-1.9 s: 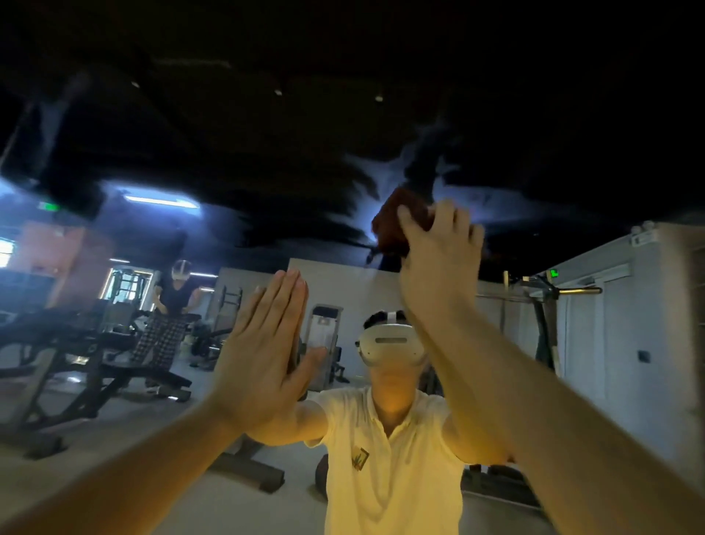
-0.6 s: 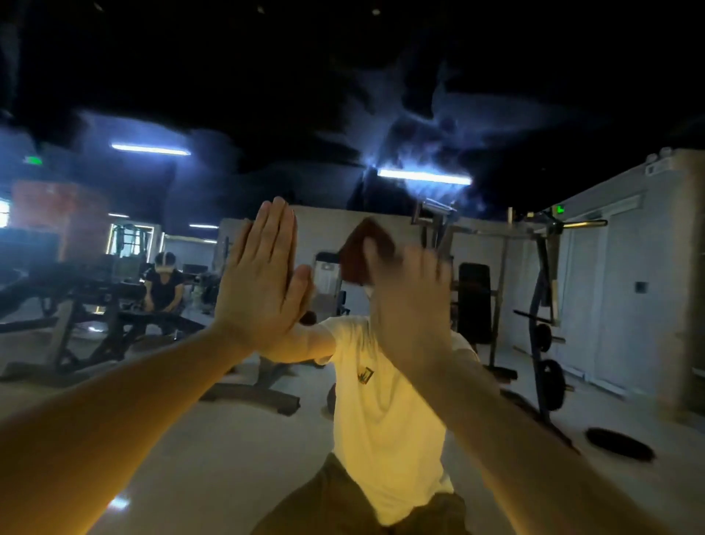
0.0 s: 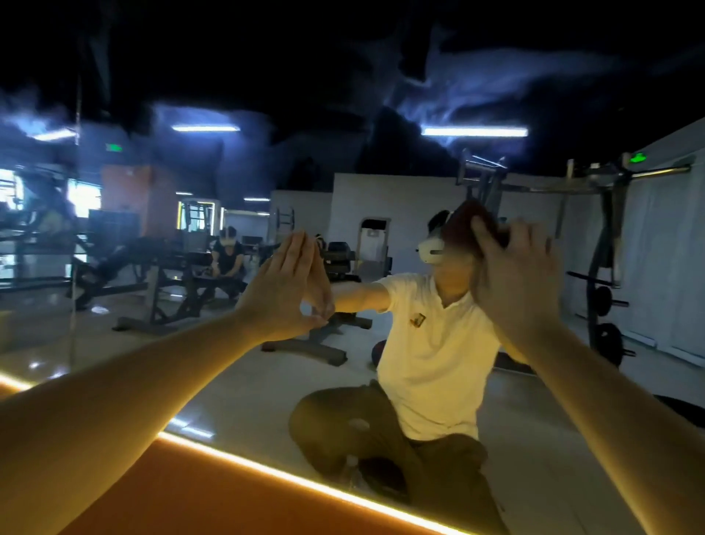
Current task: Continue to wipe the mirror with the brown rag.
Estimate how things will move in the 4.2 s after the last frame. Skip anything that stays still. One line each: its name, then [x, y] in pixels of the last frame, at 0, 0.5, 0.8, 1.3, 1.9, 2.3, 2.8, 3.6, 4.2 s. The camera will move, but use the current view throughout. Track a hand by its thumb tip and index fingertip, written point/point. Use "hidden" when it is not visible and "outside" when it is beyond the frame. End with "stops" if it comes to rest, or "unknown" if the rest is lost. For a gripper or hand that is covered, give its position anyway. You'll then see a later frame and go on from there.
brown rag: [469, 229] [317, 319] [338, 321] [316, 284] [388, 321] [270, 307] [361, 242] [323, 171] [387, 140]
left hand: [332, 315]/[308, 235] [265, 328]/[264, 273] [248, 280]/[240, 232] [253, 264]/[243, 224] [256, 274]/[243, 232] [252, 274]/[242, 233] [244, 270]/[242, 233] [247, 224]/[239, 185] [257, 187]/[230, 145]
right hand: [478, 272]/[487, 222] [310, 346]/[321, 312] [362, 339]/[346, 307] [304, 307]/[328, 284] [378, 342]/[409, 319] [263, 329]/[280, 299] [343, 260]/[379, 238] [314, 196]/[341, 168] [373, 155]/[406, 136]

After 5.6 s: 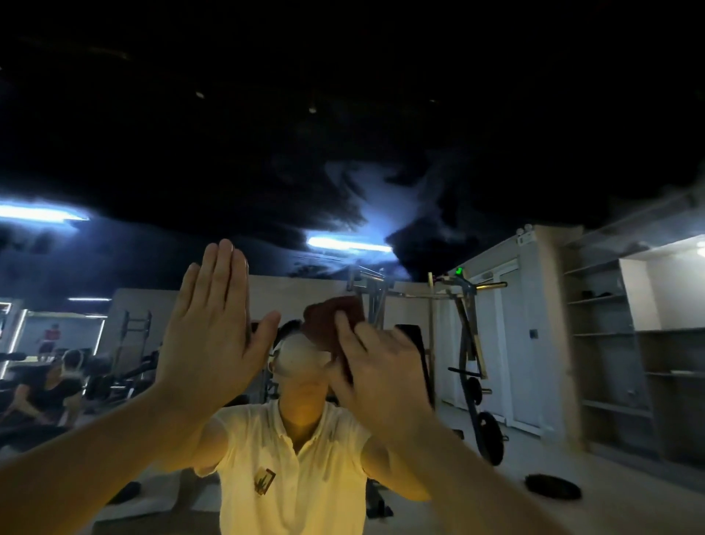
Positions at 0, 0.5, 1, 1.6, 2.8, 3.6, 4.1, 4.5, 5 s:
brown rag: [333, 323] [350, 324] [364, 306] [354, 285] [261, 310] [368, 266] [186, 308] [389, 269] [303, 360]
left hand: [272, 308]/[233, 251] [274, 308]/[235, 250] [271, 310]/[233, 253] [274, 312]/[233, 255] [179, 315]/[146, 264] [169, 345]/[148, 279] [176, 358]/[150, 287] [197, 367]/[148, 286] [190, 364]/[146, 293]
right hand: [331, 355]/[342, 320] [359, 354]/[363, 318] [374, 327]/[380, 295] [366, 305]/[372, 271] [282, 351]/[272, 298] [370, 290]/[389, 266] [198, 349]/[204, 293] [369, 291]/[407, 267] [328, 412]/[323, 353]

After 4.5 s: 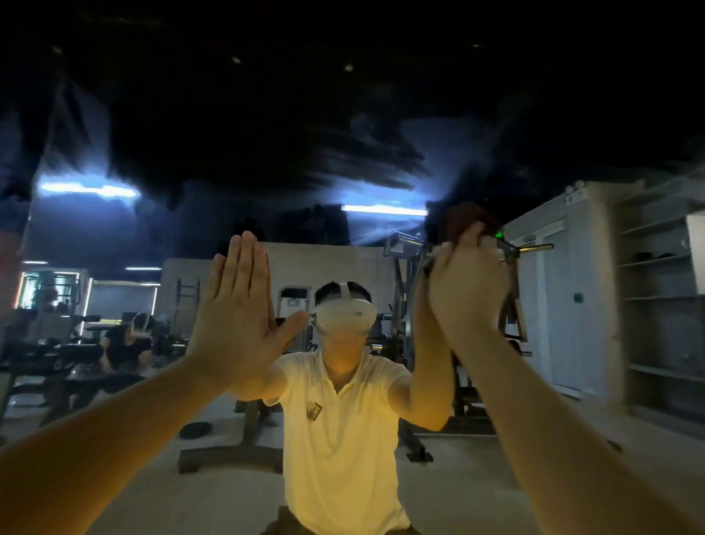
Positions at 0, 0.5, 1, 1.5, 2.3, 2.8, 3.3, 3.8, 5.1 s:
brown rag: [467, 225] [389, 307] [326, 311] [358, 329] [407, 391] outside outside [269, 403] [279, 321]
left hand: [304, 310]/[258, 244] [300, 308]/[256, 250] [256, 358]/[248, 301] [251, 394]/[213, 332] [228, 460]/[207, 403] [229, 463]/[207, 405] [229, 466]/[209, 408] [152, 454]/[145, 388] [120, 442]/[89, 372]
right hand: [448, 245]/[483, 222] [412, 351]/[407, 301] [329, 350]/[327, 297] [371, 349]/[376, 328] [406, 403]/[424, 387] outside outside [265, 421]/[285, 399] [281, 349]/[289, 329]

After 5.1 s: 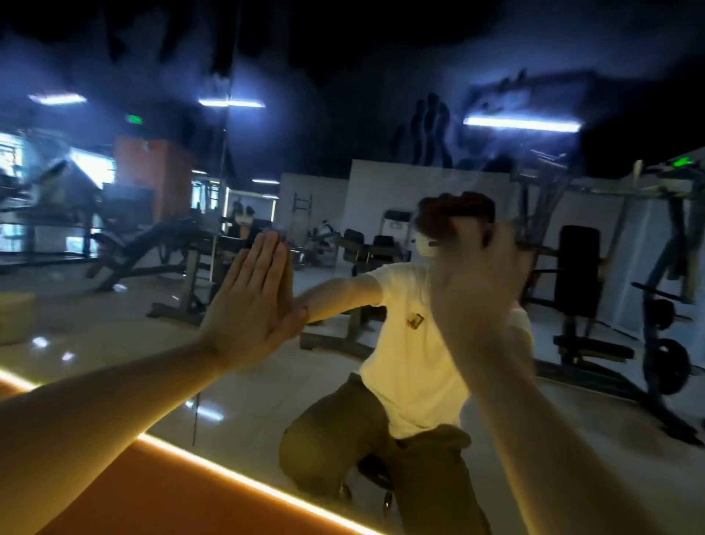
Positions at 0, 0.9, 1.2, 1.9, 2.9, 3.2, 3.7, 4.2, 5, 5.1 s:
brown rag: [452, 217] [293, 274] [509, 140] [483, 86] [519, 67] [423, 60] [571, 42] outside [520, 71] [438, 120]
left hand: [303, 304]/[278, 243] [271, 201]/[263, 159] [289, 197]/[268, 143] [321, 158]/[287, 102] [318, 168]/[287, 107] [319, 169]/[289, 107] [344, 154]/[322, 89] [417, 154]/[400, 84] [419, 159]/[401, 88] [417, 157]/[402, 90]
right hand: [450, 247]/[461, 227] [300, 295]/[295, 280] [508, 146]/[539, 125] [467, 114]/[511, 81] [525, 82]/[549, 48] [406, 87]/[442, 43] [565, 62]/[588, 46] outside [503, 109]/[539, 64] [432, 165]/[450, 115]

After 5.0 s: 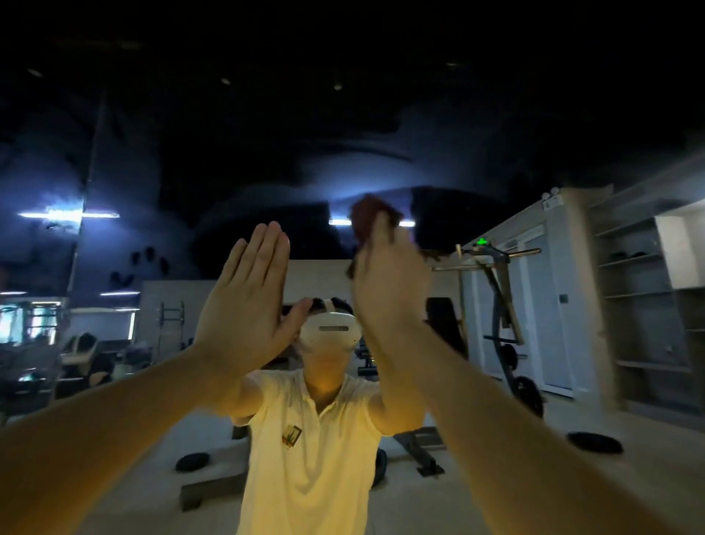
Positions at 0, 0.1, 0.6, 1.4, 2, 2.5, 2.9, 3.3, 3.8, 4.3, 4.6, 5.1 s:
brown rag: [373, 222] [318, 260] [230, 259] [105, 370] [104, 304] [115, 230] [129, 315] [56, 522] [92, 422] [258, 242] [111, 234] [160, 211]
left hand: [307, 295]/[280, 236] [305, 295]/[281, 238] [103, 344]/[85, 293] [59, 362]/[40, 296] [32, 368]/[36, 302] [36, 372]/[35, 303] [38, 378]/[36, 312] outside [11, 509]/outside [35, 311]/[1, 248] [76, 299]/[40, 240] [85, 304]/[47, 241]
right hand: [368, 249]/[386, 217] [320, 298]/[327, 256] [229, 297]/[241, 248] [127, 409]/[107, 358] [128, 353]/[109, 300] [133, 261]/[126, 220] [150, 346]/[122, 303] outside/[52, 514] [104, 468]/[108, 411] [267, 254]/[282, 223] [108, 267]/[123, 225] [149, 239]/[174, 207]

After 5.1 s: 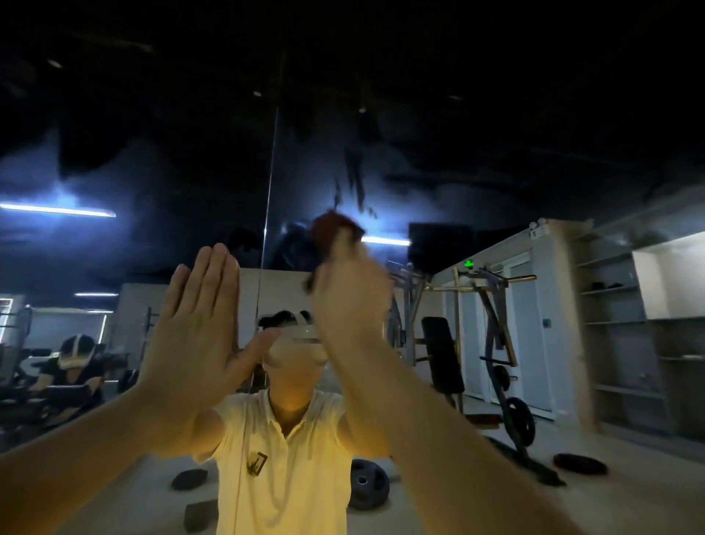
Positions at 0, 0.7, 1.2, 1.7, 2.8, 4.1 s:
brown rag: [335, 235] [239, 225] [246, 179] [254, 236] [189, 430] [173, 269]
left hand: [273, 323]/[229, 258] [199, 323]/[191, 261] [155, 357]/[121, 289] [135, 359]/[122, 294] [139, 369]/[118, 290] [58, 363]/[46, 295]
right hand: [326, 262]/[343, 232] [238, 247]/[249, 218] [265, 200]/[266, 175] [267, 266]/[271, 234] [235, 457]/[212, 413] [197, 300]/[177, 253]

